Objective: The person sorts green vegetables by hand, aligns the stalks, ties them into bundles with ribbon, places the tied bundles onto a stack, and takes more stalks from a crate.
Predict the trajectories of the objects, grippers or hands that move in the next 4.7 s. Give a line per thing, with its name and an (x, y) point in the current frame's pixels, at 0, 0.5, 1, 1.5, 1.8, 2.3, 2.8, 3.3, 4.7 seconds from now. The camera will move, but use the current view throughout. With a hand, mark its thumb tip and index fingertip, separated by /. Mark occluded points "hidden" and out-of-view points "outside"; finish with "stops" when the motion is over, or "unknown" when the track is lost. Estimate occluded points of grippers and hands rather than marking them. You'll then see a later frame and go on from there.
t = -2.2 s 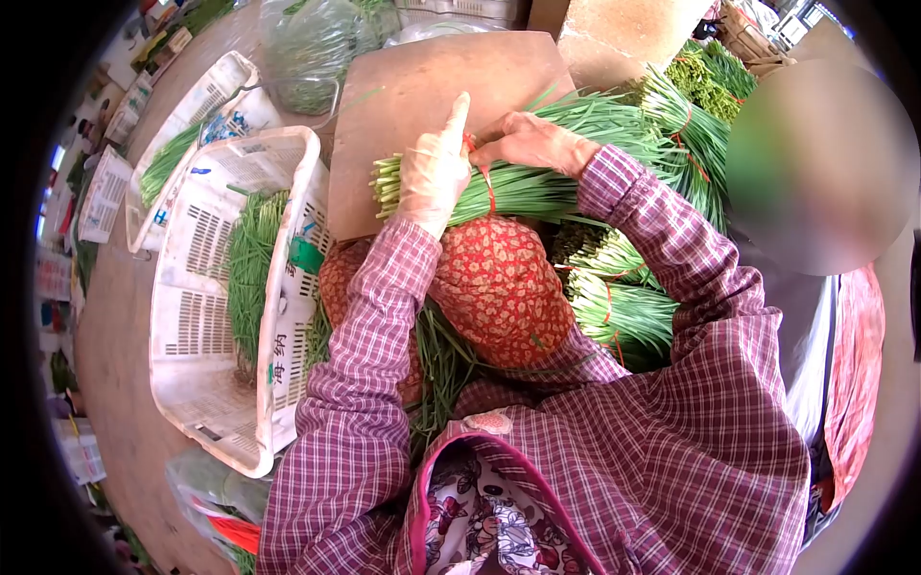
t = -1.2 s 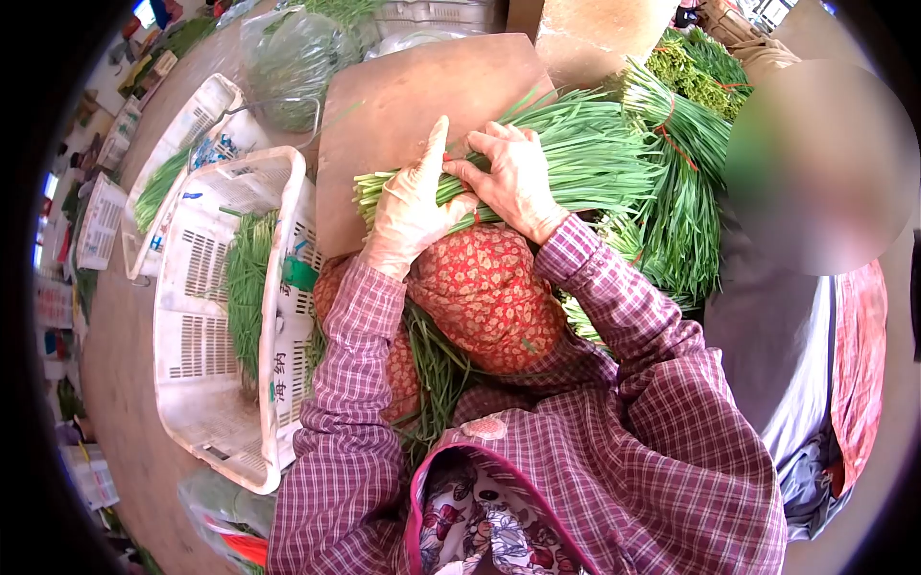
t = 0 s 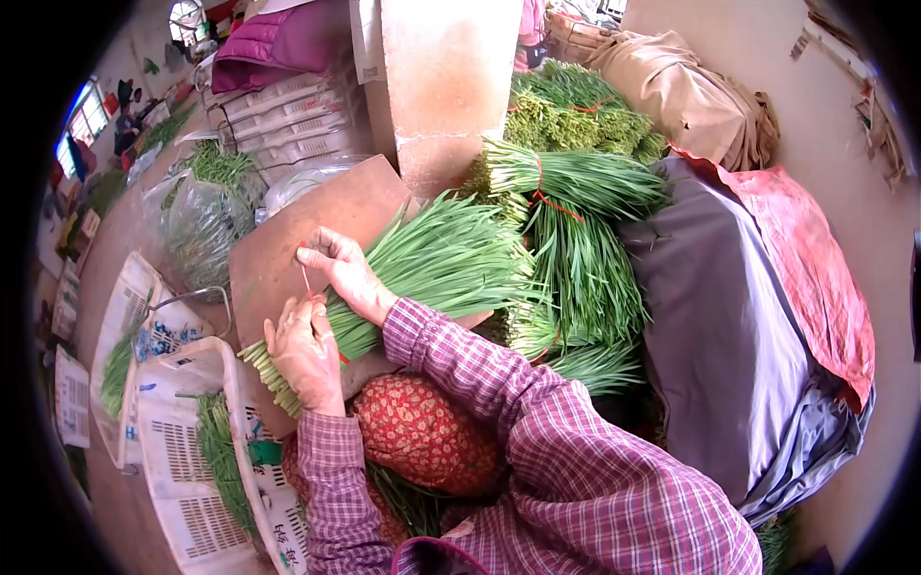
bundle of green chives: (400, 280) (409, 284) (396, 301) (273, 431) (213, 316) (239, 285) (271, 263) (362, 281) (384, 282)
red tying ribbon: (308, 285) (324, 305) (326, 331) (284, 369) (279, 305) (329, 312) (328, 296) (335, 279) (331, 287)
left hand: (316, 308)/(314, 303) (319, 312)/(313, 306) (258, 415)/(237, 395) (203, 417)/(265, 359) (157, 327)/(174, 263) (310, 343)/(271, 301) (302, 293)/(288, 257) (348, 355)/(284, 281) (356, 354)/(311, 296)
right hand: (296, 257)/(298, 261) (308, 288)/(318, 275) (303, 292)/(301, 302) (258, 373)/(263, 387) (253, 265)/(243, 281) (314, 260)/(307, 273) (333, 261)/(324, 271) (327, 289)/(329, 298) (291, 259)/(286, 266)

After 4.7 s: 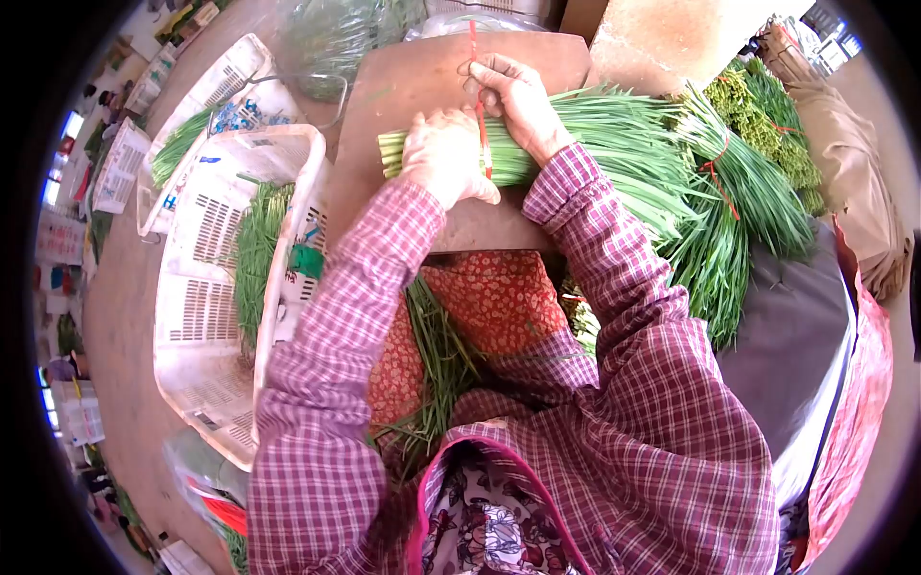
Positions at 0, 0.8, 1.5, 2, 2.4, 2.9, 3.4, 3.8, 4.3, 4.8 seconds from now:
bundle of green chives: (554, 144) (570, 149) (753, 221) (739, 199) (728, 224) hidden hidden hidden hidden hidden
red tying ribbon: (481, 122) (562, 159) (636, 203) (705, 201) (705, 201) hidden hidden hidden hidden hidden
long red ribbon: hidden hidden hidden hidden hidden hidden hidden hidden (626, 300) (437, 186)
left hand: (481, 198)/(463, 117) (483, 170)/(458, 134) (655, 206)/(714, 119) (542, 208)/(556, 129) (588, 273)/(617, 225) (546, 303)/(544, 288) (549, 300)/(547, 286) (551, 299)/(551, 286) (454, 332)/(453, 298) (223, 270)/(224, 264)
right hand: (466, 69)/(455, 74) (482, 168)/(474, 174) (692, 221)/(738, 146) (710, 201)/(732, 163) (723, 207)/(741, 173) (649, 427)/(646, 427) (626, 418)/(634, 420) (638, 418)/(642, 418) (661, 211)/(650, 201) (477, 90)/(486, 83)

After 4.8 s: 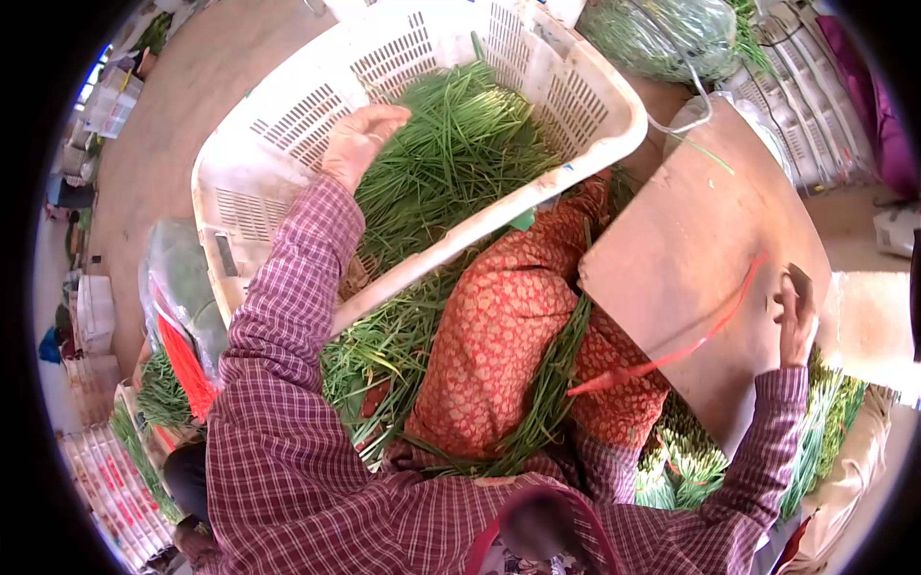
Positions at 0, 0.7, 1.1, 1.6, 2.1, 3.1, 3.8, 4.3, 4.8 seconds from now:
handful of green chives: hidden hidden hidden hidden (479, 122) (401, 107) (145, 265) (118, 371) (72, 409)
left hand: (398, 121)/(405, 115) (454, 88)/(446, 95) (438, 56)/(438, 54) (456, 70)/(453, 71) (503, 133)/(493, 83) (341, 70)/(339, 58) unknown
right hand: (790, 281)/(791, 271) (799, 302)/(788, 297) (781, 292)/(773, 287) (770, 298)/(760, 300) (762, 298)/(753, 298) (779, 281)/(767, 273) (361, 196)/(394, 120) (247, 345)/(238, 220) (399, 153)/(415, 118)

